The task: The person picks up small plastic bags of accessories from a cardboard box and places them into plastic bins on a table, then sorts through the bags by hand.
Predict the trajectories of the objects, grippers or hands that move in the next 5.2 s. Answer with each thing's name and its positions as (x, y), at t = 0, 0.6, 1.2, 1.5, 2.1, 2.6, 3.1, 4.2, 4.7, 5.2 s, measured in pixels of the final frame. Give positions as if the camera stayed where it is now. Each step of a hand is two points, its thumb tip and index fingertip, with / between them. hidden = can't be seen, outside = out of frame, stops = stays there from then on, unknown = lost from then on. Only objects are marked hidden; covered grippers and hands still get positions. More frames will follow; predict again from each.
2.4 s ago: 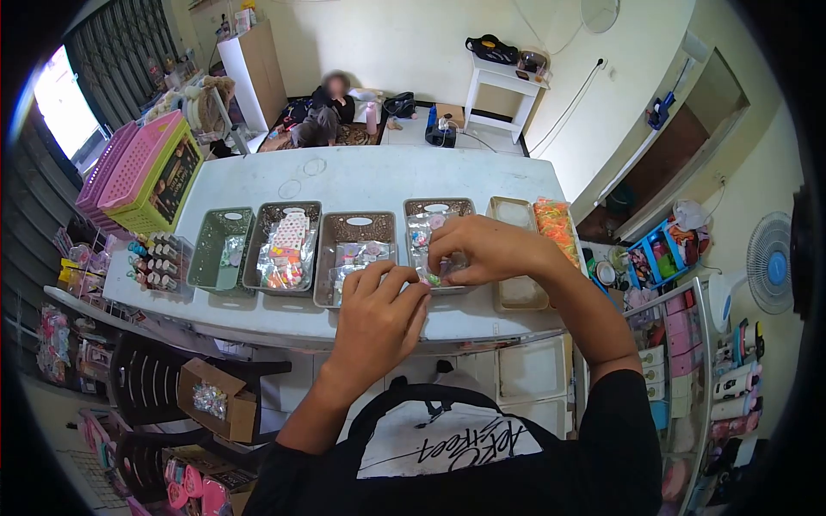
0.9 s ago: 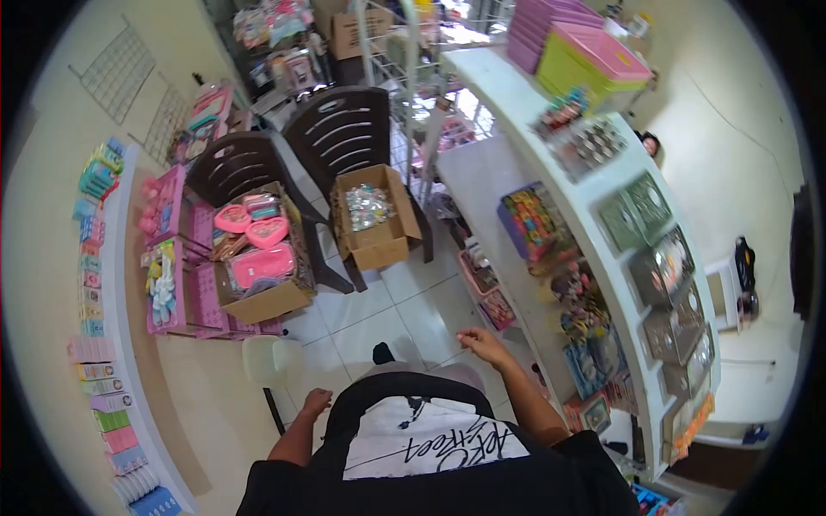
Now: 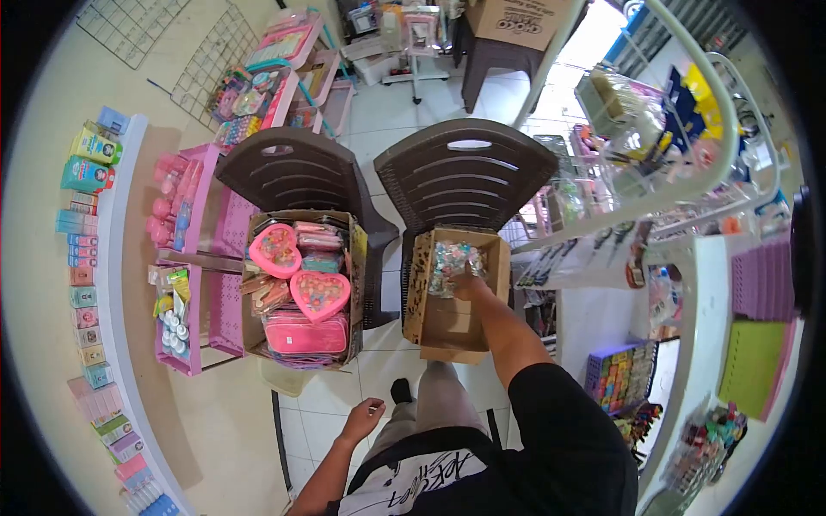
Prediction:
clear bag with pink and white accessories: hidden (452, 290) (394, 376) (388, 379) (390, 385) (396, 426) outside outside outside hidden
clear bag with purple and green accessories: hidden hidden hidden hidden (469, 271) (478, 366) (550, 501) outside outside outside
left hand: (385, 406)/(383, 403) (400, 395)/(396, 387) (401, 374)/(402, 372) (394, 379)/(395, 376) (398, 384)/(399, 381) (399, 426)/(405, 418) outside outside unknown
right hand: (455, 293)/(445, 279) (453, 303)/(458, 283) (450, 313)/(449, 306) (460, 305)/(451, 288) (468, 288)/(464, 277) (490, 393)/(490, 378) outside unknown

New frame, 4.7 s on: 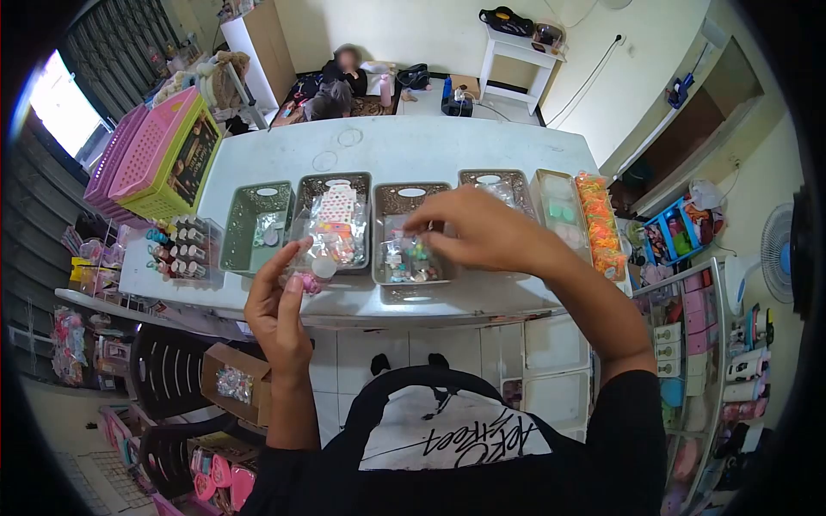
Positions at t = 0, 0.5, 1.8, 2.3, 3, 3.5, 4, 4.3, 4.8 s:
clear bag with pink and white accessories: (311, 270) (295, 267) (499, 230) (500, 240) hidden hidden hidden hidden hidden
clear bag with purple and green accessories: (414, 245) (399, 236) (415, 233) (415, 233) hidden hidden hidden hidden hidden
clear bag with yellow and white accessories: hidden hidden hidden hidden hidden hidden hidden (242, 391) (226, 434)
left hand: (295, 282)/(291, 244) (282, 276)/(247, 223) (434, 314)/(451, 303) (453, 315)/(468, 301) (349, 450)/(342, 451) (347, 515)/(354, 515) (294, 475)/(296, 474) (278, 465)/(280, 464) (230, 430)/(232, 427)
right hand: (430, 239)/(410, 223) (380, 237)/(388, 219) (501, 238)/(500, 226) (505, 250)/(506, 239) (352, 395)/(350, 390) (342, 391)/(351, 390) (253, 393)/(254, 390) (254, 399)/(247, 390) (218, 426)/(224, 428)

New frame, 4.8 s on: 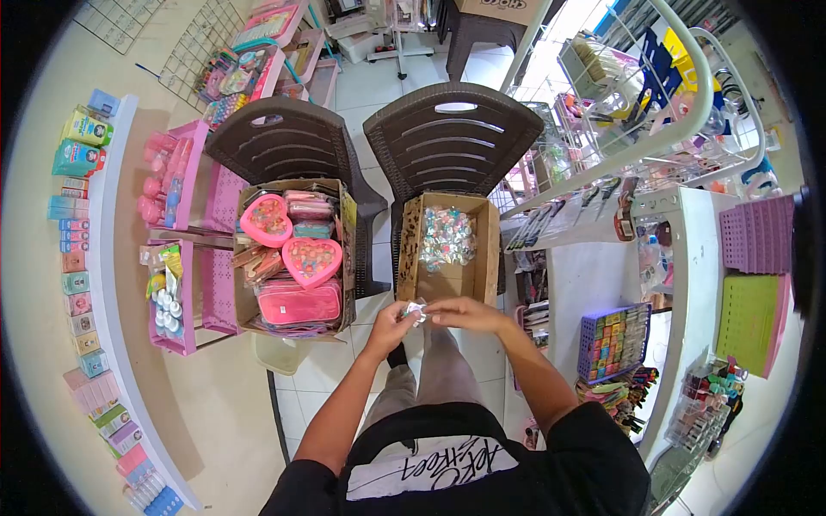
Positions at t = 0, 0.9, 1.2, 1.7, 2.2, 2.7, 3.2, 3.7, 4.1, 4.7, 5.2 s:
clear bag with yellow and white accessories: (413, 312) (452, 388) (499, 455) (589, 513) outside outside outside outside outside outside outside
clear bag with pastel accessories: hidden (514, 412) outside outside outside hidden hidden hidden hidden hidden hidden
left hand: (421, 315)/(420, 307) (448, 380)/(457, 374) (506, 454)/(508, 451) outside/(601, 511) outside outside outside stops
right hand: (436, 319)/(426, 312) (536, 418)/(532, 407) outside outside outside outside outside outside outside outside unknown

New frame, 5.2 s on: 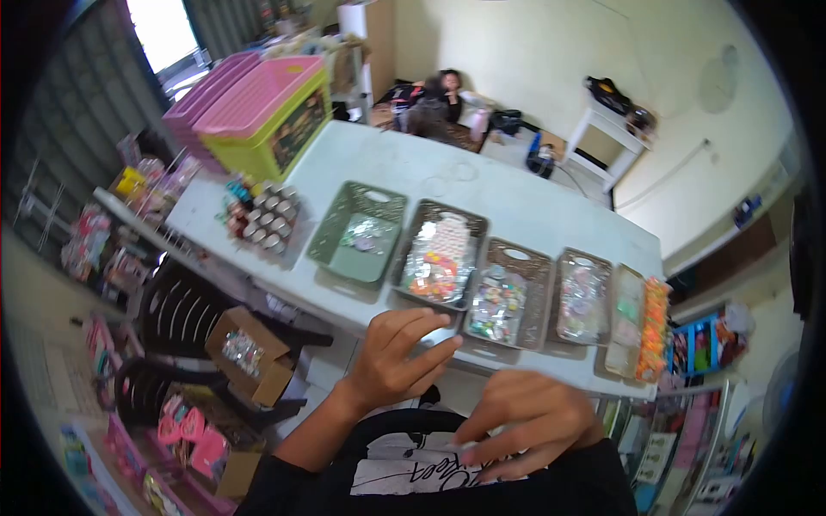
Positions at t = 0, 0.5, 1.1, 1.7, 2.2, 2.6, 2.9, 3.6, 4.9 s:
clear bag with blue disc and colorful accessories: hidden hidden hidden (268, 361) (214, 377) (194, 376) (198, 366) (212, 346) (556, 335)
clear bag of small accessories: hidden hidden hidden hidden hidden hidden hidden (182, 349) (462, 379)
left hand: (439, 357)/(455, 338) (308, 484)/(313, 492) (265, 465)/(269, 466) (279, 477)/(284, 478) (213, 423)/(201, 412) (196, 388)/(184, 366) (198, 372)/(196, 362) (181, 348)/(188, 350) (458, 388)/(468, 378)
right hand: (485, 465)/(471, 452) (432, 402)/(440, 397) (242, 364)/(245, 366) (264, 363)/(269, 364) (215, 368)/(217, 370) (190, 362)/(195, 363) (195, 361)/(200, 358) (212, 342)/(214, 334) (577, 333)/(586, 295)

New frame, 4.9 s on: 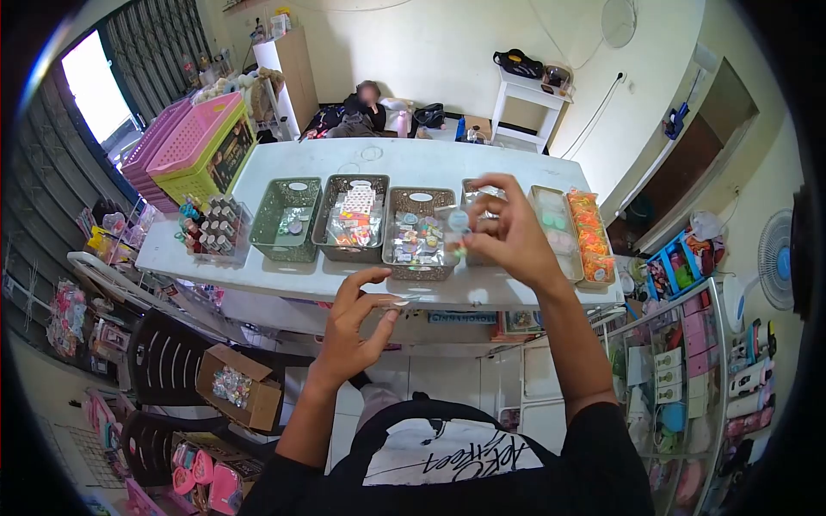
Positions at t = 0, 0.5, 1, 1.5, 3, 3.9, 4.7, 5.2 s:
clear bag with blue disc and colorful accessories: (456, 235) (411, 240) hidden hidden hidden hidden hidden hidden
clear bag of small accessories: (391, 303) (405, 291) (398, 270) (419, 245) hidden hidden hidden hidden
left hand: (391, 313)/(395, 301) (390, 304)/(398, 290) (398, 284)/(397, 265) (409, 287)/(407, 261) outside (291, 500)/(296, 502) (263, 471)/(269, 473) (255, 460)/(260, 461)
right hand: (473, 227)/(471, 194) (415, 241)/(412, 229) (412, 269)/(398, 256) (433, 241)/(420, 229) (464, 411)/(466, 401) (248, 404)/(244, 401) (263, 391)/(256, 387) (260, 390)/(250, 384)

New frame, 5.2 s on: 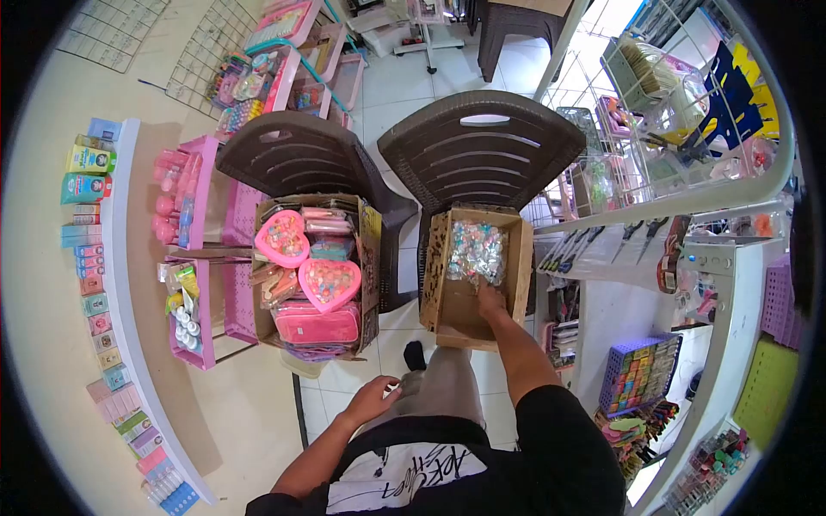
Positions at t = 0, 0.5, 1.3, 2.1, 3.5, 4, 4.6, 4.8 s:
clear bag with red and blue accessories: hidden hidden (483, 275) (519, 489) outside stops
clear bag with yellow and orange accessories: hidden (466, 281) (398, 358) (495, 482) outside hidden outside outside
left hand: (400, 391)/(397, 382) (414, 373)/(411, 360) (395, 355)/(405, 369) (483, 488)/(485, 478) outside unknown
right hand: (481, 299)/(483, 277) (469, 297)/(466, 290) (477, 289)/(479, 284) (508, 507)/(551, 493) outside unknown

